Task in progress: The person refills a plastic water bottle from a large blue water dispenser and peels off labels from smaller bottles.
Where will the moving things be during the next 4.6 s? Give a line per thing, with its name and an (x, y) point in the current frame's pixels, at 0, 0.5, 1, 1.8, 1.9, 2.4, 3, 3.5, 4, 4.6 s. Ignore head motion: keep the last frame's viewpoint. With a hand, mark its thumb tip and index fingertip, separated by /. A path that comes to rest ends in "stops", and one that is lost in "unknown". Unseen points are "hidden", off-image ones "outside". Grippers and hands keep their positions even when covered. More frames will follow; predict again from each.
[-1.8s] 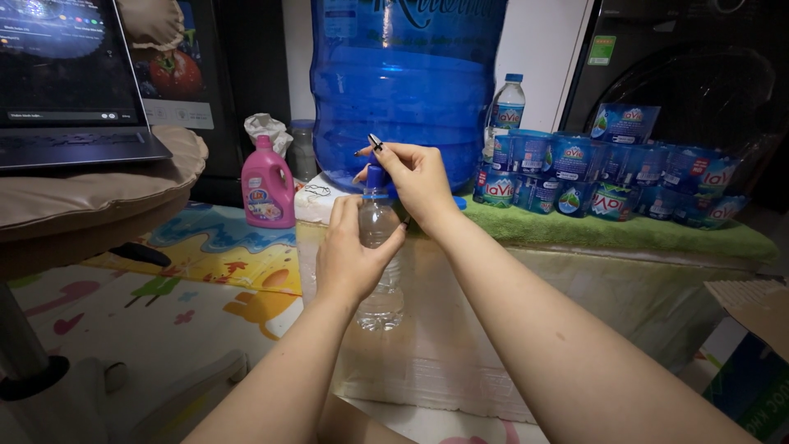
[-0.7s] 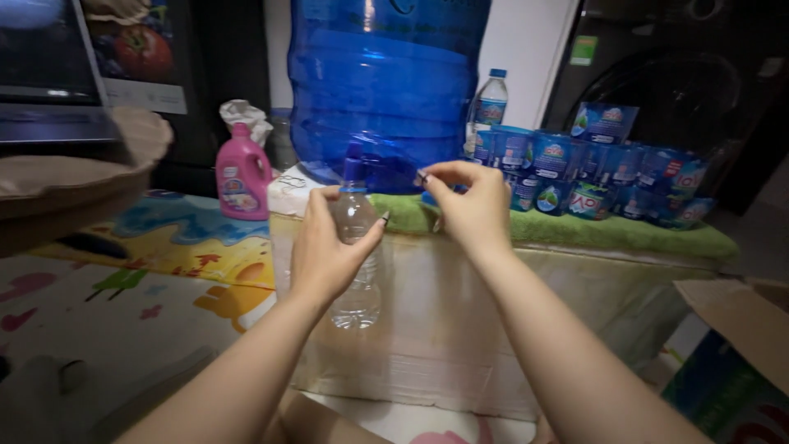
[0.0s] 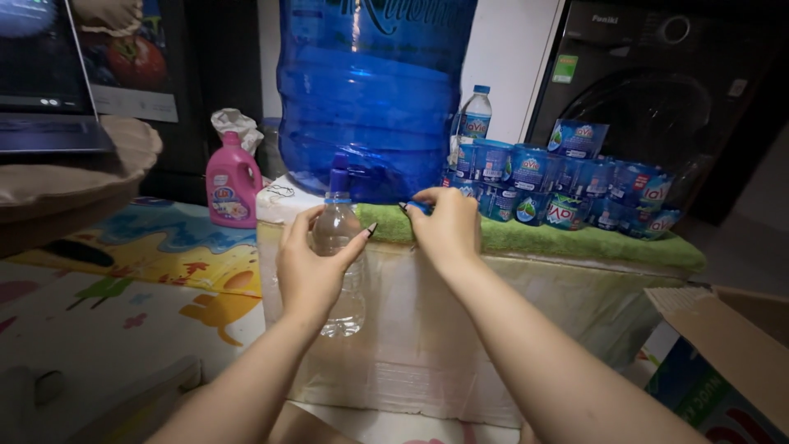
clear plastic water bottle: (339, 268) (356, 284) (427, 259) (523, 222) (545, 208) (652, 188) (743, 196) (749, 230) (760, 232) (610, 174)
blue bottle cap: (419, 207) (406, 181) (481, 131) (611, 104) (631, 106) (780, 94) outside outside outside outside
blue LaVie label: (577, 138) (577, 138) (577, 138) (577, 138) (577, 138) (577, 138) (577, 138) (579, 141) (586, 104) (451, 196)
left hand: (368, 235)/(325, 208) (385, 252)/(338, 222) (456, 208)/(451, 191) (592, 201)/(522, 161) (597, 210)/(533, 160) (693, 212)/(629, 159) (749, 67)/(697, 94) (642, 119)/(622, 115) (653, 85)/(637, 90) (469, 154)/(486, 154)
right hand: (410, 208)/(415, 198) (406, 189)/(409, 173) (450, 145)/(437, 132) (554, 127)/(553, 105) (563, 133)/(571, 107) (651, 125)/(689, 106) (720, 207)/(691, 200) (712, 231)/(699, 239) (719, 236)/(707, 222) (636, 204)/(520, 140)

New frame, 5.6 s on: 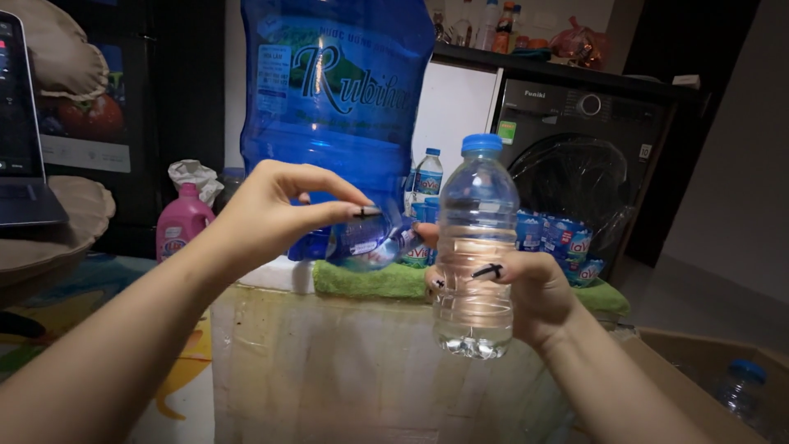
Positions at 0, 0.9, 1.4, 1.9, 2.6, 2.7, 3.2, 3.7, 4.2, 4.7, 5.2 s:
clear plastic water bottle: (476, 250) (496, 254) (476, 226) (414, 238) (346, 240) (362, 251) (401, 280) (410, 284) (407, 277) (386, 259) (395, 253)
blue bottle cap: (482, 144) (512, 156) (500, 140) (432, 153) (365, 166) (391, 179) (418, 197) (445, 216) (441, 203) (408, 184) (416, 173)
blue LaVie label: (374, 241) (364, 228) (412, 248) (379, 218) (446, 258) (433, 256) (441, 275) (459, 278) (453, 277) (424, 237) (416, 221)
left hand: (360, 209)/(370, 210) (315, 183)/(321, 173) (319, 193)/(337, 181) (436, 198)/(437, 231) (332, 195)/(360, 219) (323, 201)/(379, 248) (359, 225)/(389, 263) (393, 240)/(386, 260) (389, 245)/(381, 255) (370, 227)/(374, 247) (379, 244)/(395, 263)
right hand: (496, 275)/(420, 233) (520, 273)/(438, 222) (472, 219)/(445, 201) (409, 196)/(412, 212) (452, 219)/(449, 212) (441, 217)/(435, 194) (428, 244)/(444, 203) (434, 256)/(458, 197) (434, 261)/(453, 209) (457, 259)/(454, 229) (435, 232)/(442, 217)

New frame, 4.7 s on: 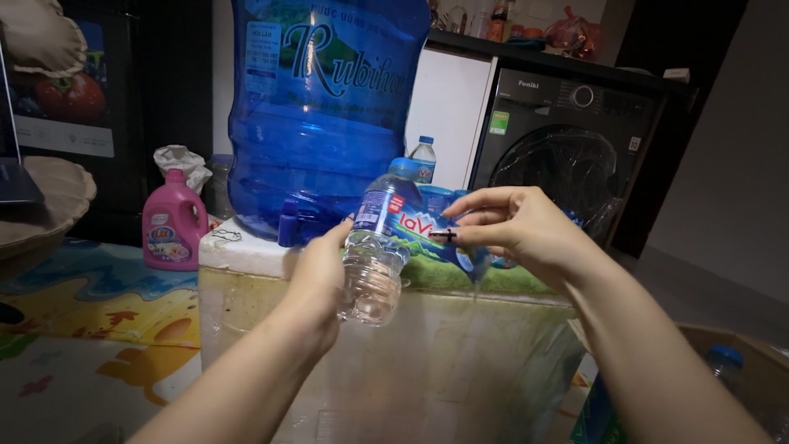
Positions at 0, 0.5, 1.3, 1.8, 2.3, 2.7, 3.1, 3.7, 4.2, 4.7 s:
clear plastic water bottle: (381, 244) (389, 239) (394, 238) (392, 230) (393, 229) (382, 229) (373, 221) (348, 215) stops
blue bottle cap: (404, 168) (412, 158) (428, 154) (433, 155) (439, 156) (417, 152) (400, 139) (366, 122) (365, 117) (370, 113)
blue LaVie label: (419, 222) (411, 206) (410, 207) (411, 205) (408, 210) (395, 208) (389, 196) (354, 192) (349, 185) (353, 183)
left hand: (365, 211)/(368, 233) (374, 230)/(389, 249) (393, 240)/(414, 256) (356, 205)/(384, 240) (413, 256)/(399, 242) (392, 239)/(384, 243) (363, 216)/(378, 233) (306, 224)/(375, 217) stops
right hand: (453, 244)/(449, 215) (431, 217)/(438, 203) (429, 205)/(422, 214) (422, 198)/(416, 199) (414, 201)/(415, 202) (432, 229)/(430, 206) (446, 205)/(446, 201) (394, 190)/(395, 189) (387, 182)/(388, 188) (392, 181)/(395, 193)

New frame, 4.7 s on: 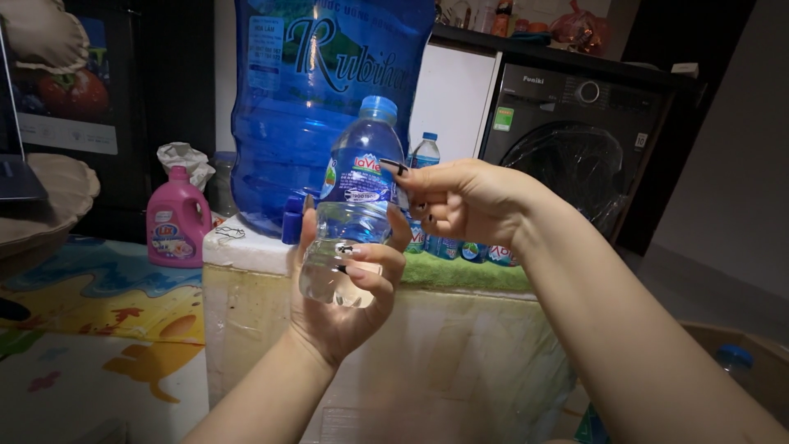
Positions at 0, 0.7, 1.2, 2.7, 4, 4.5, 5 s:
clear plastic water bottle: (355, 207) (360, 215) (387, 242) (370, 258) (375, 257) (375, 260) (388, 245)
blue bottle cap: (378, 107) (387, 116) (423, 154) (394, 173) (398, 175) (397, 179) (410, 159)
blue LaVie label: (360, 179) (364, 188) (395, 215) (377, 230) (381, 228) (381, 232) (396, 213)
left hand: (309, 219)/(384, 213) (311, 218)/(396, 211) (358, 216)/(425, 239) (411, 236)/(399, 237) (410, 241)/(397, 247) (408, 244)/(393, 247) (363, 209)/(403, 249)
right hand: (400, 178)/(403, 190) (385, 182)/(369, 154) (415, 208)/(398, 194) (376, 205)/(375, 207) (384, 209)/(381, 208) (393, 206)/(387, 205) (415, 190)/(398, 188)

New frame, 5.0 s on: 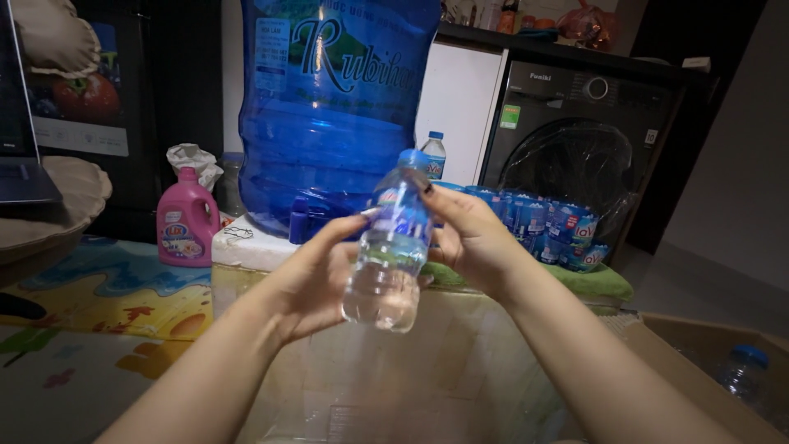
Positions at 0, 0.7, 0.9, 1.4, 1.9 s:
clear plastic water bottle: (392, 244) (400, 219) (411, 216) (428, 241) (464, 195)
blue bottle cap: (413, 159) (411, 137) (434, 134) (447, 156) (497, 106)
blue LaVie label: (399, 213) (401, 195) (411, 202) (432, 216) (466, 186)
left hand: (367, 210)/(407, 248) (433, 214)/(413, 248) (433, 262)/(388, 248) (462, 288)/(409, 259) (472, 260)/(424, 220)
right hand: (418, 190)/(402, 188) (431, 193)/(418, 189) (428, 192)/(415, 198) (434, 204)/(431, 235) (449, 238)/(445, 206)

